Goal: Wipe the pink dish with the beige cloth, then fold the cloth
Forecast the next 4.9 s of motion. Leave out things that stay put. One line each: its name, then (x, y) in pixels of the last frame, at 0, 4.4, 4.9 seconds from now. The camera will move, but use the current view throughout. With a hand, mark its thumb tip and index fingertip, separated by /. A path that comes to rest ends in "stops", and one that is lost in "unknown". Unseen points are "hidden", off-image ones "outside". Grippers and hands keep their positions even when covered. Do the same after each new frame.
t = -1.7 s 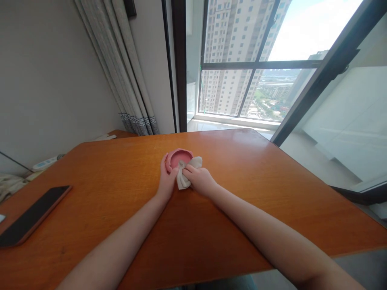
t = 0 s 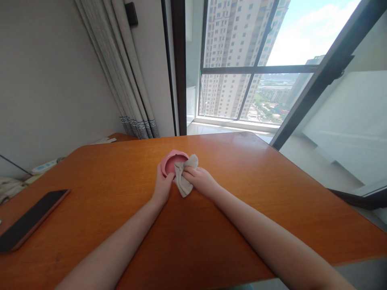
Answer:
beige cloth: (184, 175) (184, 179) (174, 183)
right hand: (186, 176)/(183, 176) (186, 176)/(184, 175) (180, 185)/(174, 175)

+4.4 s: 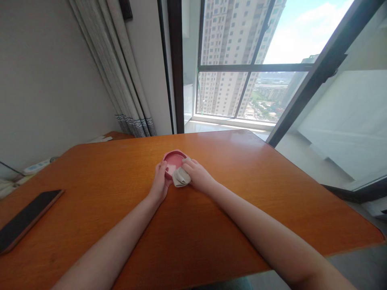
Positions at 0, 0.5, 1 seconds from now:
beige cloth: (181, 177) (171, 182) (184, 181)
right hand: (183, 174)/(181, 173) (177, 183)/(171, 174) (186, 175)/(184, 175)

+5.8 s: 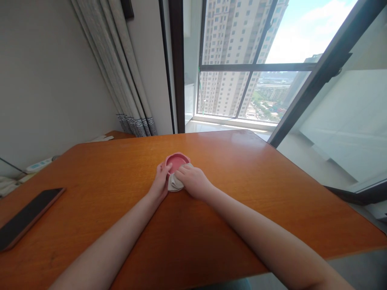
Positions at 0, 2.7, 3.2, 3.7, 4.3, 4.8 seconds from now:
beige cloth: (175, 182) hidden (194, 163) (194, 164) (195, 164) (192, 166)
left hand: (171, 164)/(169, 162) (170, 161)/(168, 154) (173, 164)/(175, 159) (170, 163)/(171, 161) (169, 162)/(173, 160) (168, 162)/(170, 157)

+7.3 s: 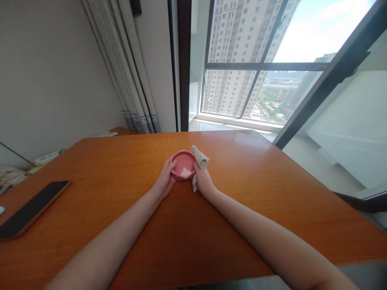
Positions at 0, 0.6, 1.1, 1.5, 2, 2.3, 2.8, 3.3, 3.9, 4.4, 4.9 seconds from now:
beige cloth: (199, 162) (196, 160) (196, 163) (196, 165) (197, 163) (190, 168) (193, 168) (194, 167) (192, 166) (193, 165) (194, 163)
left hand: (177, 162)/(178, 155) (177, 161)/(178, 157) (179, 163)/(179, 157) (175, 163)/(176, 159) (174, 162)/(176, 159) (167, 160)/(168, 155) (171, 160)/(173, 157) stops

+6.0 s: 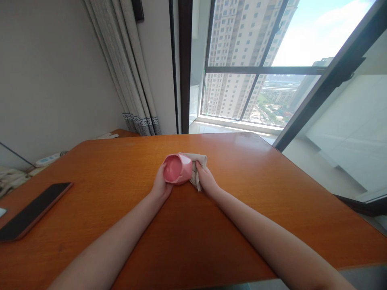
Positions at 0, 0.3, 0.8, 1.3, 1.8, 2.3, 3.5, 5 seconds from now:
pink dish: (178, 169) (177, 167) (200, 165) (243, 155) (244, 156) stops
beige cloth: (196, 168) (186, 178) (186, 178) (186, 178) (186, 178) (186, 178) (181, 164) (181, 168)
left hand: (167, 163)/(171, 162) (165, 162)/(170, 160) (180, 165)/(181, 160) (194, 190)/(197, 186) (193, 190)/(197, 187) (194, 190)/(194, 187) (158, 166)/(154, 165) (184, 181)/(185, 179)
right hand: (195, 161)/(189, 161) (192, 166)/(197, 155) (208, 158)/(203, 152) (254, 154)/(252, 150) (256, 155)/(253, 151) (257, 156)/(252, 151) (205, 167)/(204, 164) (208, 163)/(206, 155)

